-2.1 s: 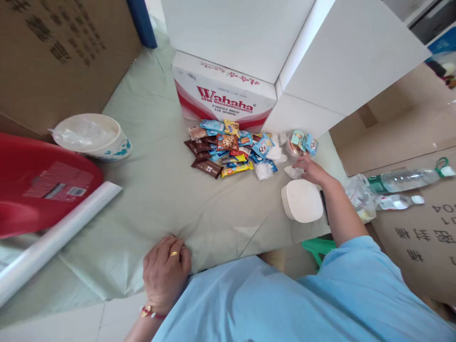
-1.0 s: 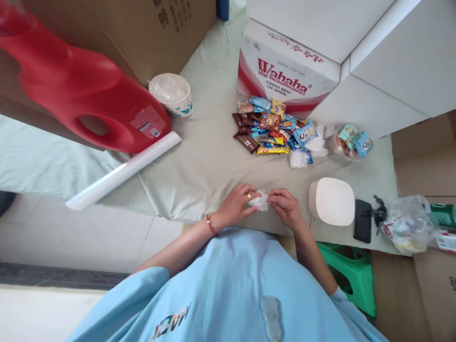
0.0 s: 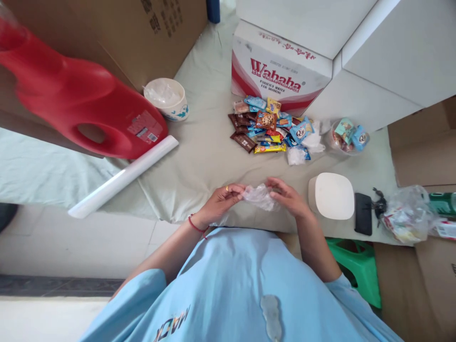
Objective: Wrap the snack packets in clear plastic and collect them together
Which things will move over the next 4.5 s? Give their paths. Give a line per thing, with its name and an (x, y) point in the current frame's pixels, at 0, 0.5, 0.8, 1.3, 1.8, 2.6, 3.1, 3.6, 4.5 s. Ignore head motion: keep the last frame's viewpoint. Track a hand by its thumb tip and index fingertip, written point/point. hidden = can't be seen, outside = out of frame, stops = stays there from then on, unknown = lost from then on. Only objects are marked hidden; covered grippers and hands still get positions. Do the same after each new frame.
clear plastic wrap sheet: (259, 197) (254, 183) (255, 190) (256, 188) (273, 177) (279, 175) (282, 179) (255, 186) (246, 183)
left hand: (244, 196)/(245, 197) (250, 189)/(245, 199) (255, 193)/(253, 196) (251, 193)/(246, 197) (243, 190)/(238, 196) (274, 174)/(268, 175) (276, 180)/(274, 185) (222, 162)/(218, 172) (233, 190)/(235, 174)
right hand: (271, 193)/(267, 182) (259, 194)/(261, 197) (252, 204)/(251, 200) (263, 194)/(263, 197) (285, 189)/(290, 182) (280, 190)/(277, 190) (279, 199)/(283, 188) (296, 190)/(292, 194) (271, 183)/(274, 177)

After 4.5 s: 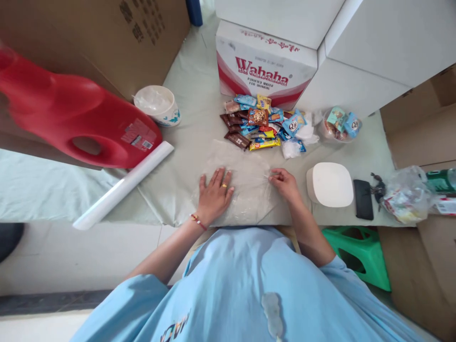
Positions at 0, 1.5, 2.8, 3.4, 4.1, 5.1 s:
clear plastic wrap sheet: (244, 181) (247, 185) (242, 190) (243, 175) (233, 174) (243, 186)
light blue snack packet: (294, 123) (296, 137) (243, 187) (243, 187) (245, 188) (233, 188)
left hand: (232, 189)/(233, 173) (225, 191)/(226, 175) (209, 219)/(213, 219) (192, 167)/(194, 162) (242, 194)/(249, 187) (215, 178)/(209, 172)
right hand: (269, 178)/(271, 172) (287, 147)/(295, 135) (269, 217)/(265, 219) (269, 167)/(266, 164) (244, 160)/(244, 160) (239, 193)/(237, 192)

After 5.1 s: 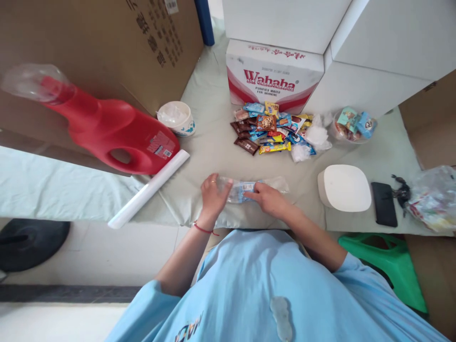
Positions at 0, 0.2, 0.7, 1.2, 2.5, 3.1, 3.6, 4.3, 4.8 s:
clear plastic wrap sheet: (253, 189) (254, 189) (266, 187) (264, 189) (361, 125) (346, 125) (360, 118) hidden hidden
light blue snack packet: (243, 191) (246, 190) (254, 185) (258, 188) (361, 125) (346, 125) (360, 118) hidden hidden
clear tub of wrapped snacks: (353, 126) (353, 126) (353, 126) (353, 126) (353, 126) (353, 126) (354, 119) (387, 115) (404, 113)
left hand: (226, 182)/(220, 176) (232, 189)/(229, 191) (256, 195)/(263, 188) (254, 196)/(260, 188) (223, 209)/(226, 202) stops
right hand: (249, 196)/(247, 195) (250, 197)/(246, 198) (265, 207)/(256, 202) (273, 184)/(273, 184) (367, 116)/(368, 109) (347, 118)/(346, 118) (339, 134)/(338, 133) unknown

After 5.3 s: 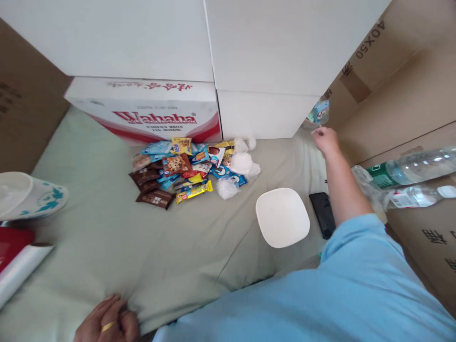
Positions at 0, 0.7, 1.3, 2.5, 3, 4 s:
white lidded container: (283, 218) (284, 172) (277, 158) stops
clear plastic wrap sheet: (227, 188) (227, 188) (229, 194) (200, 249) (197, 241) (190, 244)
left hand: (128, 313)/(134, 293) (132, 309)/(134, 300) (117, 319)/(126, 307) (167, 270)/(173, 271) (140, 271)/(152, 270) (117, 290)/(129, 286)
right hand: (311, 131)/(312, 131) (286, 191)/(279, 189) (226, 190)/(232, 192) (232, 229)/(235, 225) (204, 249)/(210, 248) (232, 240)/(239, 238)

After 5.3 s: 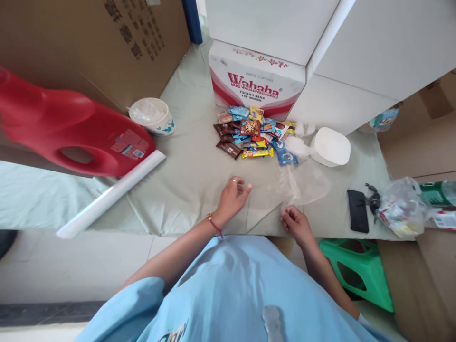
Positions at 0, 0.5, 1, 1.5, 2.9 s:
clear plastic wrap sheet: (291, 187) (322, 209) (297, 205) (253, 202) (248, 189)
left hand: (251, 186)/(245, 186) (304, 196)/(286, 177) (267, 205)/(266, 202) (233, 187)/(229, 182) (226, 193)/(233, 193)
right hand: (280, 211)/(282, 214) (266, 218)/(266, 224) (252, 213)/(250, 214) (232, 216)/(232, 220) (246, 213)/(237, 207)

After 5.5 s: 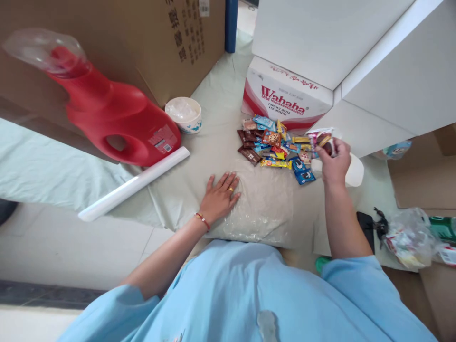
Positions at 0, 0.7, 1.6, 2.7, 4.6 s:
white snack packet: (322, 142) (255, 198) (252, 198) (261, 200) (251, 201)
crumpled plastic wrap wad: (316, 165) (252, 176) (308, 155) stops
left hand: (239, 193)/(241, 178) (239, 193)/(241, 178) (239, 193)/(240, 177) (225, 216)/(225, 218) (226, 179)/(227, 179)
right hand: (307, 153)/(317, 142) (258, 191)/(257, 181) (257, 203)/(253, 186) (284, 222)/(278, 222) (258, 210)/(249, 207)

